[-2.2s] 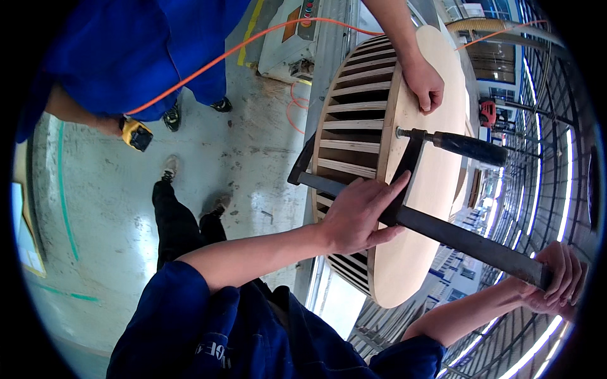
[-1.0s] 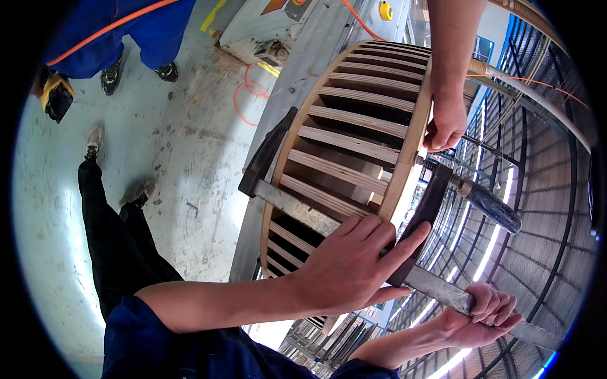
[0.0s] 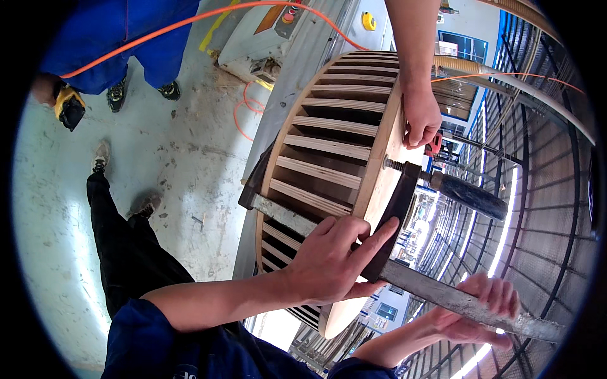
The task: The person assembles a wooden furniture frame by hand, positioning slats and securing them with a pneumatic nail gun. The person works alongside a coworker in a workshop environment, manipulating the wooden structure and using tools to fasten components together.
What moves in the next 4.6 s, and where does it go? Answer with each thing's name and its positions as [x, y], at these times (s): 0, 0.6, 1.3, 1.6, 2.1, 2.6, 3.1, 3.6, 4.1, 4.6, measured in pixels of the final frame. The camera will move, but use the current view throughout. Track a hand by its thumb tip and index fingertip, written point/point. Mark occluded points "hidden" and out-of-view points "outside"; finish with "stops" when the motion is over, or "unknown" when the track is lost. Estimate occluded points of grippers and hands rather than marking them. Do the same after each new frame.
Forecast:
long steel F-clamp with dark blue handle: [377, 267] [375, 269] [375, 271] [374, 274] [370, 267] [368, 270] [356, 268] [361, 268] [362, 270] [368, 270]
left hand: [381, 285]/[392, 219] [380, 287]/[393, 221] [380, 289]/[394, 224] [383, 293]/[394, 230] [365, 203]/[362, 148] [353, 151]/[375, 131] [354, 170]/[371, 137] [349, 244]/[334, 235] [349, 248]/[330, 244] [351, 248]/[333, 244]
right hand: [513, 333]/[504, 314] [495, 202]/[494, 189] [483, 208]/[485, 193] [504, 222]/[498, 181] [515, 202]/[489, 208] [505, 235]/[482, 226] [512, 211]/[488, 213] [512, 192]/[489, 202] [501, 241]/[478, 226] [513, 200]/[488, 210]

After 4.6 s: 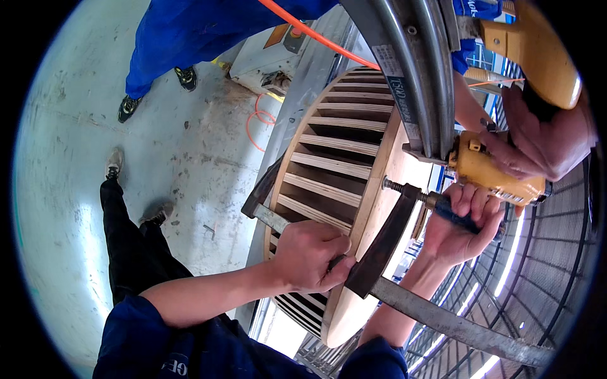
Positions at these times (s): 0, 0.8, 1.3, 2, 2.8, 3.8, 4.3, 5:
right hand: [509, 213]/[484, 223] [510, 196]/[488, 211] [494, 244]/[479, 238] [491, 250]/[488, 222] [504, 212]/[481, 224] [507, 214]/[483, 230] [493, 262]/[479, 255] [505, 209]/[486, 217]

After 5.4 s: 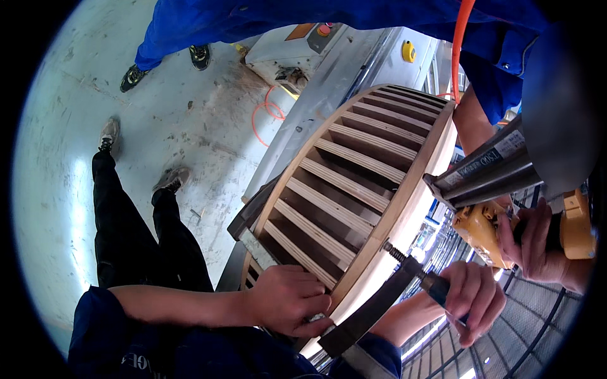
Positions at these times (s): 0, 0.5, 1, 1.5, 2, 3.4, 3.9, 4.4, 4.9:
long steel F-clamp with dark blue handle: [338, 341] [339, 338] [339, 339] [340, 340] [337, 340] [340, 337] [336, 324] [351, 368] [352, 365]
left hand: [330, 318]/[318, 305] [332, 318]/[320, 305] [329, 288]/[335, 260] [373, 265]/[387, 208] [359, 272]/[366, 225] [37, 192]/[39, 194] [40, 175]/[45, 176] [42, 179]/[46, 180] [49, 183]/[51, 185]
right hand: [471, 344]/[475, 323] [498, 308]/[470, 318] [500, 305]/[471, 313] [502, 307]/[475, 313] [493, 296]/[466, 302] [458, 272]/[438, 271] [460, 327]/[450, 295] outside outside

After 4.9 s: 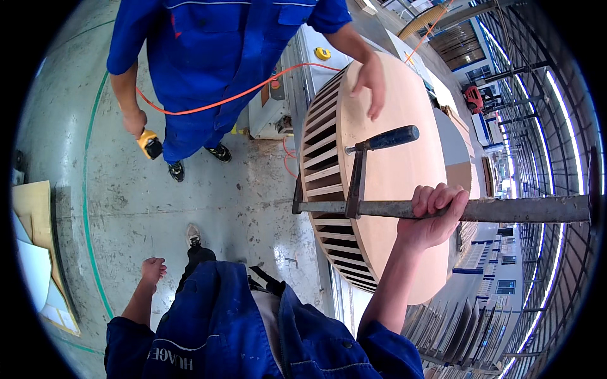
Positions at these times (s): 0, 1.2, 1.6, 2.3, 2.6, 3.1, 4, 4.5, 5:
left hand: [163, 260]/[165, 262] [157, 268]/[159, 270] [167, 245]/[167, 249] [345, 223]/[352, 180] [325, 161]/[332, 142] [333, 125]/[341, 119] [332, 121]/[338, 120] [343, 226]/[338, 198] [344, 222]/[337, 203]
right hand: [467, 192]/[443, 208] [389, 184]/[374, 203] [392, 187]/[374, 205] [396, 190]/[378, 208] stops

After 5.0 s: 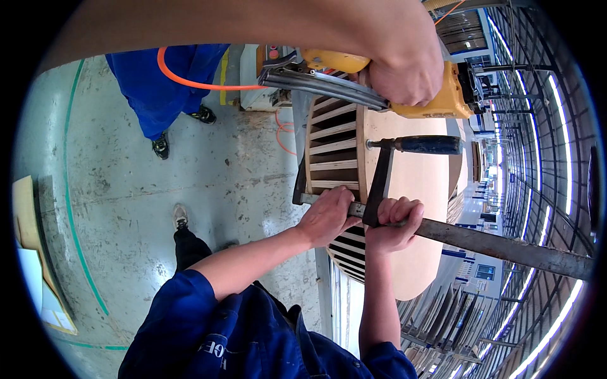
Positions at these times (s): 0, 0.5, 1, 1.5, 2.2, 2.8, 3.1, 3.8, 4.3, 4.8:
left hand: [354, 221]/[349, 200] [353, 221]/[349, 199] [353, 220]/[348, 200] [352, 220]/[348, 200] [352, 218]/[346, 203] [351, 220]/[348, 200] [362, 232]/[361, 190] [382, 223]/[372, 170] [387, 226]/[378, 175] [386, 223]/[378, 175]
right hand: [423, 204]/[401, 220] [424, 204]/[402, 220] [422, 203]/[401, 219] [423, 203]/[401, 220] [422, 203]/[401, 219] [425, 209]/[400, 217] [456, 222]/[441, 187] [456, 121]/[440, 141] [463, 133]/[449, 151] [464, 134]/[444, 143]

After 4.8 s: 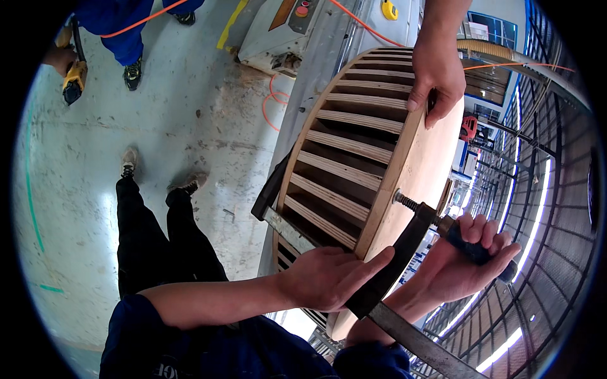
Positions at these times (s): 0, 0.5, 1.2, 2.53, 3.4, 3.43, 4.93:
left hand: [367, 295]/[390, 246] [362, 302]/[391, 253] [365, 289]/[392, 246] [357, 281]/[389, 245] [365, 290]/[392, 246] [365, 291]/[393, 246] [369, 304]/[389, 250]
right hand: [519, 257]/[493, 252] [526, 259]/[490, 267] [523, 250]/[497, 248] [509, 271]/[490, 263] [525, 249]/[494, 255] [525, 247]/[492, 256] [526, 254]/[496, 263]

